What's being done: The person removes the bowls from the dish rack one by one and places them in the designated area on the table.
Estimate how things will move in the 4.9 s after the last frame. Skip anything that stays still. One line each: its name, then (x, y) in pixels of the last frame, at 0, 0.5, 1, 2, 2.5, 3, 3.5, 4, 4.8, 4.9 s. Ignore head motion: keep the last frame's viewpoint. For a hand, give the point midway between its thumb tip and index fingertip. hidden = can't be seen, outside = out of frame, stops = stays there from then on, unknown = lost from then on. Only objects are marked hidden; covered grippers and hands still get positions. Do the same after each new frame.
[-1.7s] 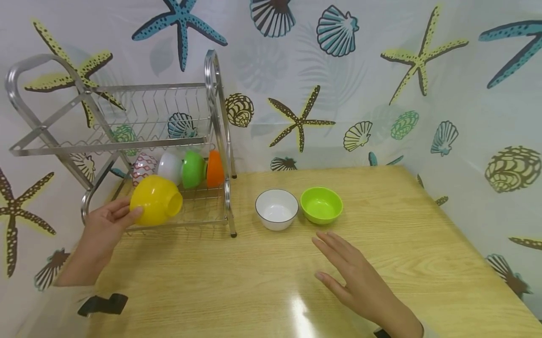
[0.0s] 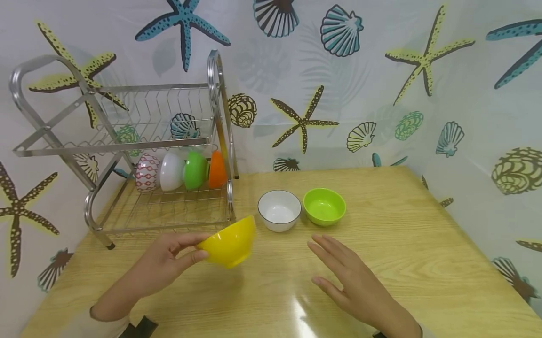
yellow bowl: (229, 244) (251, 268) (269, 278) (276, 288) (277, 287) (278, 284) (282, 275) (293, 256) (322, 218) (326, 213)
left hand: (218, 245) (238, 282) (254, 298) (264, 318) (263, 312) (265, 313) (265, 290) (248, 253) (234, 245) (232, 244)
right hand: (310, 257) (305, 264) (295, 281) (297, 305) (298, 304) (300, 299) (305, 288) (312, 271) (331, 238) (333, 232)

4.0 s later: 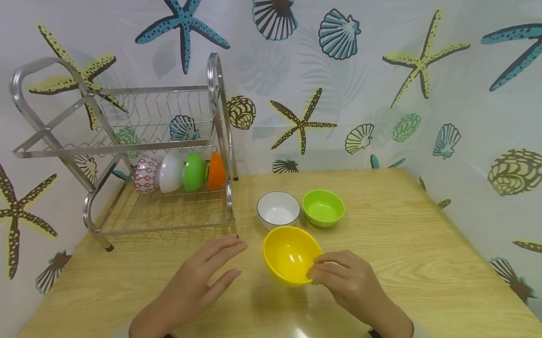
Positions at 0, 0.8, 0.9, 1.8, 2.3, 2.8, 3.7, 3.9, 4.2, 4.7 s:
yellow bowl: (292, 256) (322, 219) (325, 213) (328, 200) stops
left hand: (247, 254) (233, 246) (231, 245) (224, 248) (222, 248) (222, 248) (224, 249) (224, 250) (226, 253) (222, 235)
right hand: (311, 272) (330, 238) (331, 233) (330, 214) (327, 214) (327, 215) (327, 218) (328, 218) (329, 219) (329, 231)

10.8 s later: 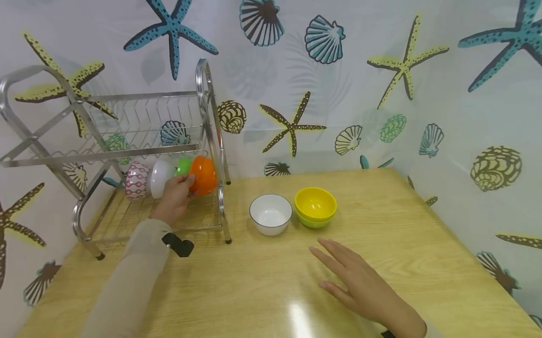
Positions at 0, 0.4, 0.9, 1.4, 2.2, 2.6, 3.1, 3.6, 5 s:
orange bowl: (203, 176) (201, 176) (199, 179) (197, 183) (191, 190) (186, 196) (182, 203) (183, 209) (220, 248)
left hand: (200, 175) (197, 176) (193, 179) (192, 183) (185, 192) (181, 197) (176, 205) (176, 213) (211, 259)

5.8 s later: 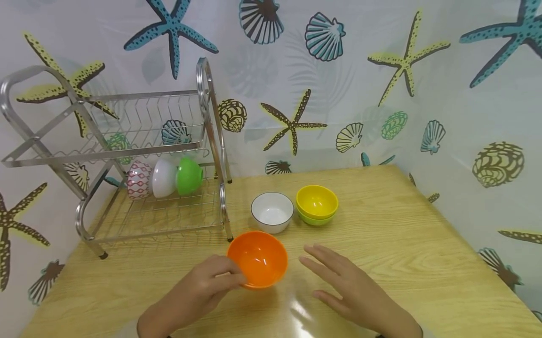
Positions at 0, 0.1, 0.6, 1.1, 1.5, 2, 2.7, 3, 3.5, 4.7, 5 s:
orange bowl: (257, 260) (260, 260) (270, 261) (281, 264) (286, 267) (290, 265) (296, 264) (296, 261) (303, 254) (355, 207) (360, 203)
left hand: (248, 281) (251, 282) (262, 282) (272, 285) (275, 287) (279, 287) (287, 287) (286, 282) (277, 266) (239, 241) (235, 240)
right hand: (306, 270) (304, 271) (297, 279) (297, 281) (298, 284) (308, 284) (315, 281) (316, 280) (320, 275) (354, 228) (356, 221)

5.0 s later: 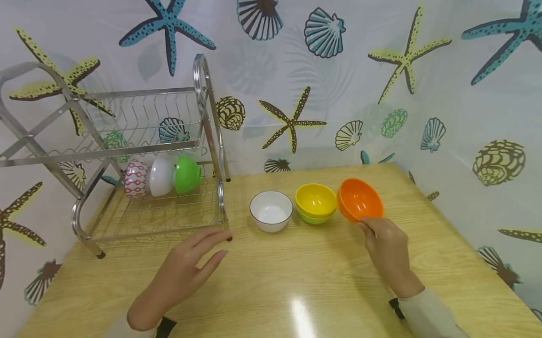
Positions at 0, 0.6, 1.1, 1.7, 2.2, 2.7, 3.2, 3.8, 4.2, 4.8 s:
left hand: (234, 240) (232, 239) (231, 240) (231, 242) (232, 243) (232, 243) (233, 245) (233, 244) (233, 239) (228, 229)
right hand: (355, 220) (354, 216) (354, 211) (354, 213) (354, 212) (352, 212) (354, 212) (343, 221) (330, 236) (318, 254)

